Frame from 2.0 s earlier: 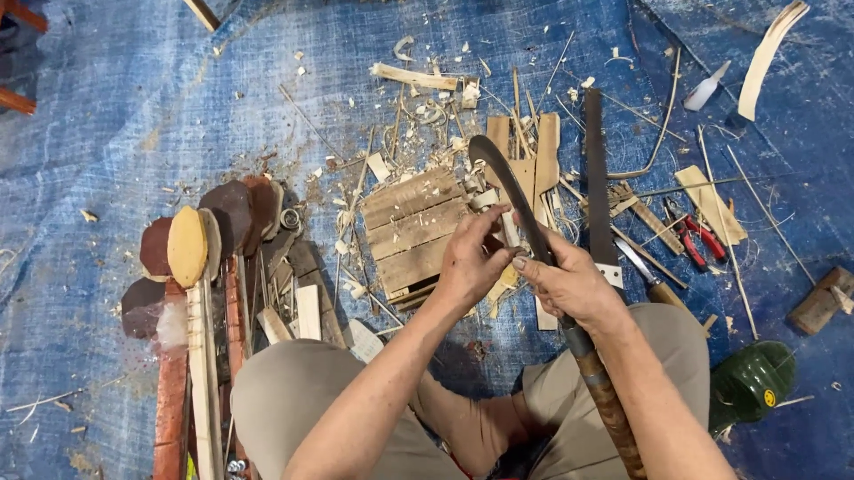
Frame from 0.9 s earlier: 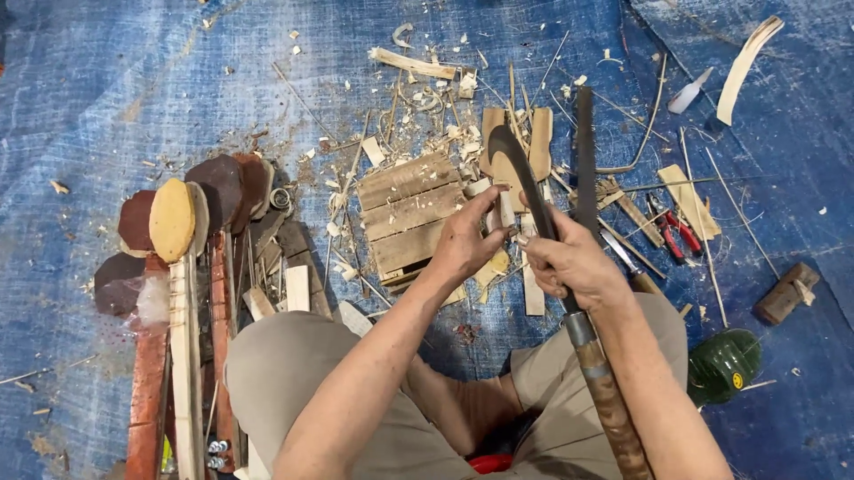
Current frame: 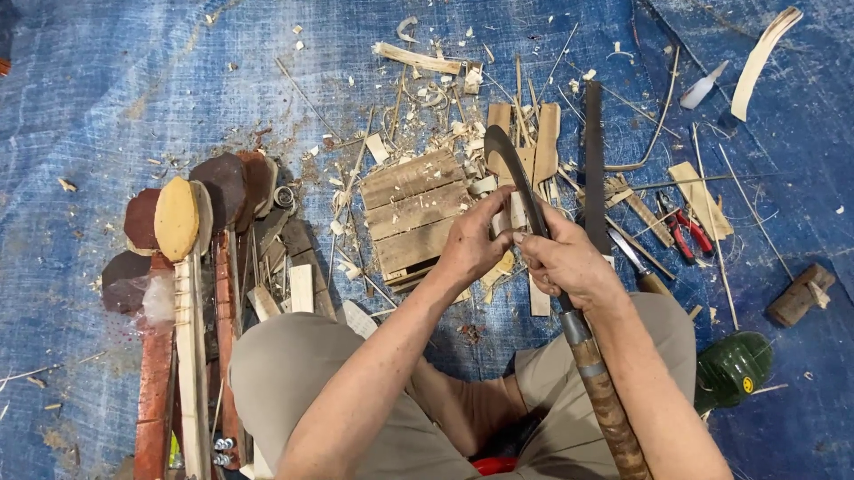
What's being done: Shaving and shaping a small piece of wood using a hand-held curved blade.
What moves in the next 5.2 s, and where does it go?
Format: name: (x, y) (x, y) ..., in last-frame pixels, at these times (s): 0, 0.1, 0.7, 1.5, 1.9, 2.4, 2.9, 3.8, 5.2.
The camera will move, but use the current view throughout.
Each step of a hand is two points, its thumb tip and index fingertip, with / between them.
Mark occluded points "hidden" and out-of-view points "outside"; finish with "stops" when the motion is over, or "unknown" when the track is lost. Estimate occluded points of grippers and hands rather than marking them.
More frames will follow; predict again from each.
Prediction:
curved billhook knife with wooden handle: (564, 301) (564, 301) (563, 301) (558, 305) (558, 304) (563, 310) (567, 305) (576, 311) (586, 305)
pale wooden workpiece: (512, 215) (512, 214) (512, 216) (513, 221) (513, 220) (518, 227) (522, 226) (533, 229) (540, 224)
left hand: (517, 236)/(513, 185) (516, 236)/(513, 184) (514, 238)/(512, 186) (509, 237)/(504, 195) (506, 239)/(502, 194) (512, 243)/(505, 202) (521, 245)/(514, 201) (533, 253)/(528, 204) (546, 244)/(537, 194)
right hand: (522, 238)/(520, 195) (521, 238)/(521, 195) (519, 240)/(520, 194) (515, 248)/(511, 206) (516, 250)/(512, 211) (521, 257)/(514, 211) (526, 262)/(522, 210) (532, 268)/(533, 217) (544, 268)/(538, 223)

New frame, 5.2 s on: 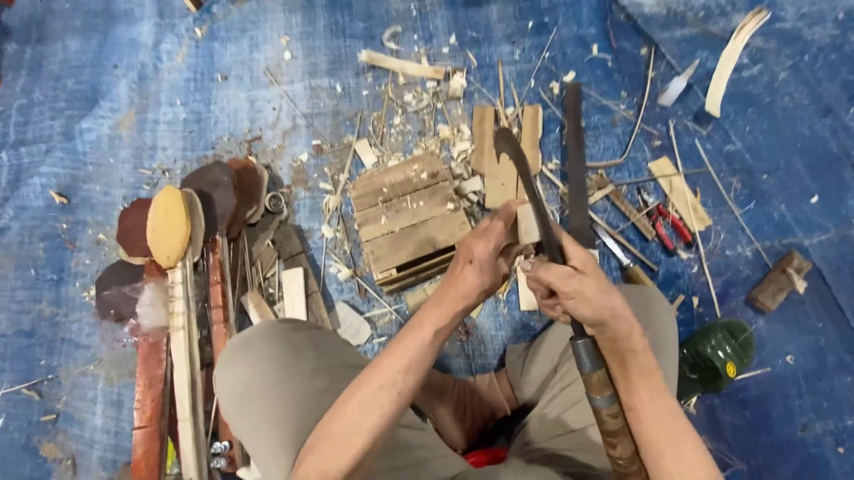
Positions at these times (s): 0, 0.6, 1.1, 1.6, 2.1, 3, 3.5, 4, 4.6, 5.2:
curved billhook knife with wooden handle: (570, 307) (556, 313) (553, 310) (554, 315) (558, 314) (551, 311) (544, 314) (546, 308) (554, 307) (542, 297)
pale wooden workpiece: (524, 228) (513, 232) (508, 229) (507, 236) (510, 230) (499, 231) (492, 235) (494, 226) (503, 226) (499, 221)
left hand: (531, 247)/(520, 199) (514, 249)/(508, 208) (506, 246)/(500, 207) (508, 252)/(499, 213) (507, 245)/(500, 206) (494, 248)/(493, 208) (486, 245)/(489, 208) (483, 248)/(479, 210) (486, 243)/(497, 206) (494, 123)/(497, 162)
right hand: (529, 271)/(522, 227) (518, 272)/(510, 227) (512, 268)/(503, 226) (517, 272)/(507, 225) (519, 269)/(508, 226) (511, 268)/(495, 227) (503, 276)/(487, 233) (502, 257)/(495, 230) (512, 249)/(509, 210) (500, 249)/(497, 211)

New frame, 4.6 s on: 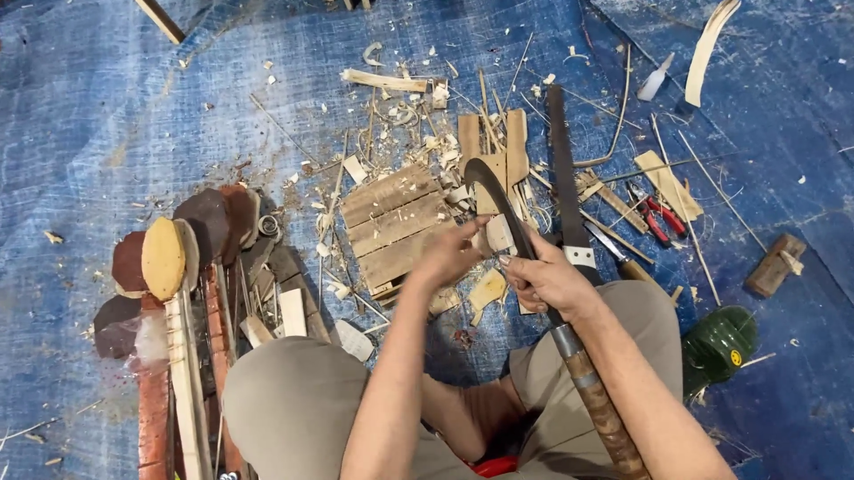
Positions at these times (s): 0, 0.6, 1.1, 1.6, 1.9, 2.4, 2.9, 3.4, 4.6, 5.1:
curved billhook knife with wooden handle: (552, 315) (539, 305) (539, 304) (548, 309) (550, 314) (549, 323) stops
pale wooden workpiece: (496, 236) (490, 232) (491, 234) (491, 235) (492, 237) (487, 234) (481, 232) (481, 233) (475, 237) (475, 240)
left hand: (480, 254)/(488, 217) (476, 137)/(483, 174) (468, 135)/(485, 164) (495, 241)/(484, 233) (493, 238)/(482, 233) (493, 236)/(479, 230) (484, 233)/(474, 229) (477, 232)/(468, 229) (468, 237)/(462, 241) (470, 239)/(465, 245)
right hand: (506, 260)/(500, 220) (493, 260)/(488, 222) (495, 264)/(490, 219) (505, 258)/(501, 248) (500, 258)/(506, 224) (530, 293)/(514, 284) (524, 302)/(518, 269) (522, 296)/(506, 272) (528, 304)/(514, 266) (523, 308)/(509, 271)

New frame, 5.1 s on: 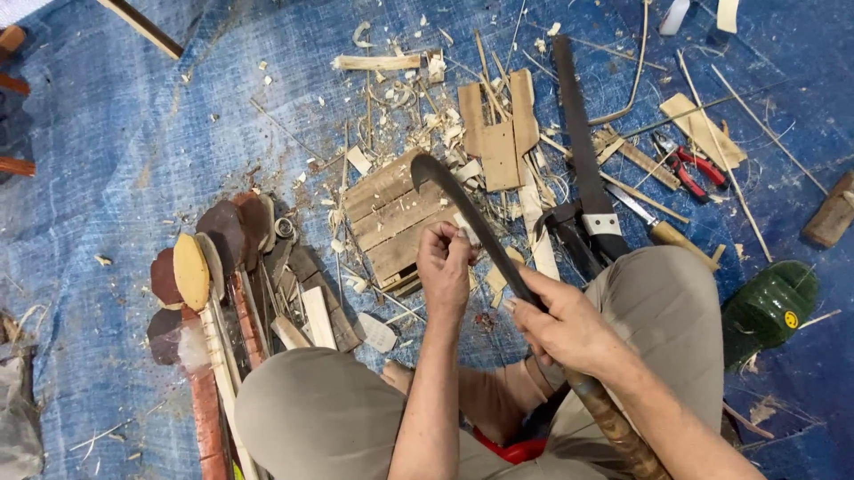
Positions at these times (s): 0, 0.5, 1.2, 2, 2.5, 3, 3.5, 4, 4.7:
left hand: (461, 231)/(457, 237) (457, 231)/(453, 239) (455, 229)/(454, 239) (453, 229)/(448, 236) (450, 232)/(448, 240) (449, 230)/(446, 240) (451, 233)/(448, 240) (447, 232)/(441, 233) (439, 231)/(434, 233)
right hand: (518, 303)/(502, 262) (508, 304)/(493, 282) (506, 303)/(494, 291) (497, 299)/(489, 294) (502, 299)/(495, 310) (507, 303)/(495, 298) (495, 305)/(486, 290) (500, 302)/(499, 315) (498, 301)/(497, 313)

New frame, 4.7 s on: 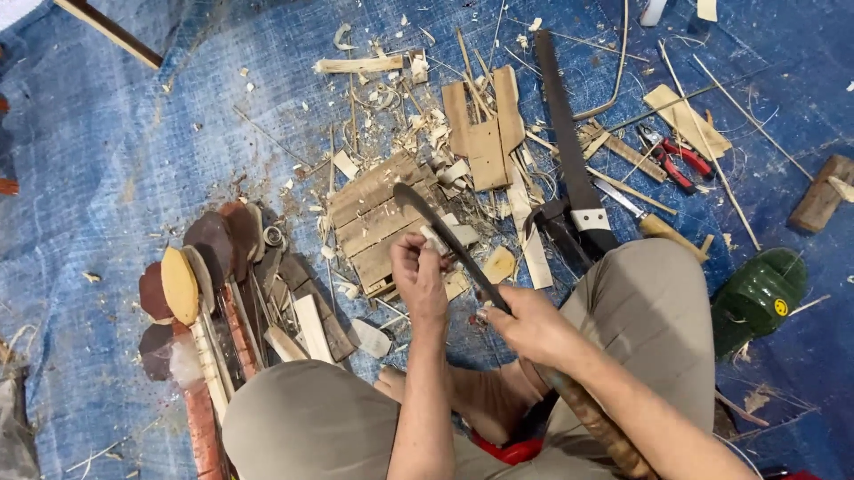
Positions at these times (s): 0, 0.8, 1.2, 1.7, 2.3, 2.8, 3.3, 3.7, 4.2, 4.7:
curved billhook knife with wooden handle: (522, 329) (526, 325) (517, 327) (538, 322) (527, 335) stops
pale wooden workpiece: (447, 237) (456, 231) (463, 248) (448, 241) stops
left hand: (429, 239)/(424, 241) (445, 244)/(441, 249) (454, 262)/(445, 247) (465, 252)/(431, 223) (432, 236)/(418, 227) (427, 239)/(416, 230) stops
right hand: (489, 307)/(489, 319) (493, 314)/(477, 304) (480, 310)/(481, 323) (501, 303)/(489, 299) (496, 315)/(487, 305) (495, 314)/(484, 304) (495, 317)/(478, 304) (493, 312)/(483, 312) (491, 313)/(476, 302) (493, 311)/(479, 309)

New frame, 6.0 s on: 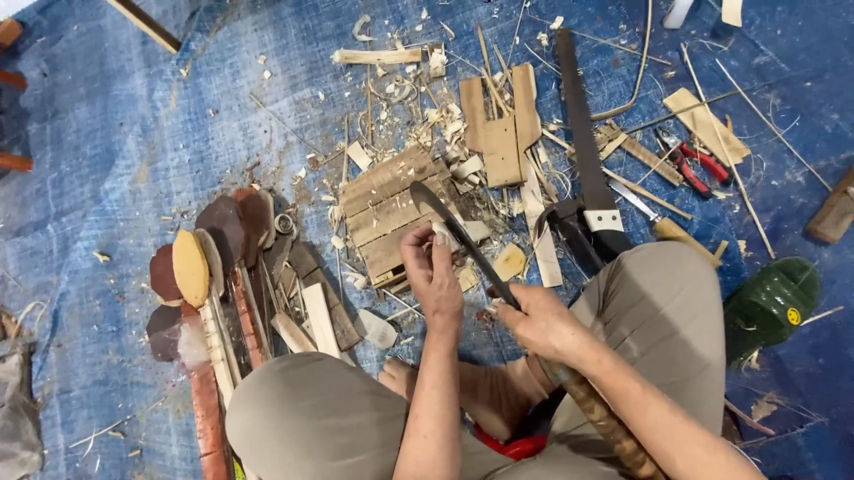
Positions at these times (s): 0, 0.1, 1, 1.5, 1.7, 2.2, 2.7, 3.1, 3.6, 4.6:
curved billhook knife with wooden handle: (531, 328) (531, 327) (535, 326) (532, 330) (531, 327) (532, 328) (536, 325) (546, 323) (554, 322) (588, 297)
pale wooden workpiece: (458, 235) (458, 234) (460, 236) (459, 239) (459, 236) (458, 237) (462, 236) (460, 238) (476, 251) (449, 288)
left hand: (440, 233)/(431, 224) (439, 233)/(432, 226) (439, 238)/(433, 231) (440, 241)/(434, 233) (436, 242)/(432, 232) (441, 242)/(435, 234) (442, 239)/(436, 230) (444, 240)/(436, 231) (451, 248)/(456, 225) (450, 284)/(436, 270)
right hand: (502, 304)/(500, 313) (503, 308)/(497, 313) (505, 307)/(491, 300) (502, 305)/(496, 315) (504, 306)/(494, 307) (507, 304)/(497, 309) (507, 310)/(494, 302) (518, 303)/(514, 312) (521, 298)/(512, 291) (547, 249)/(546, 260)

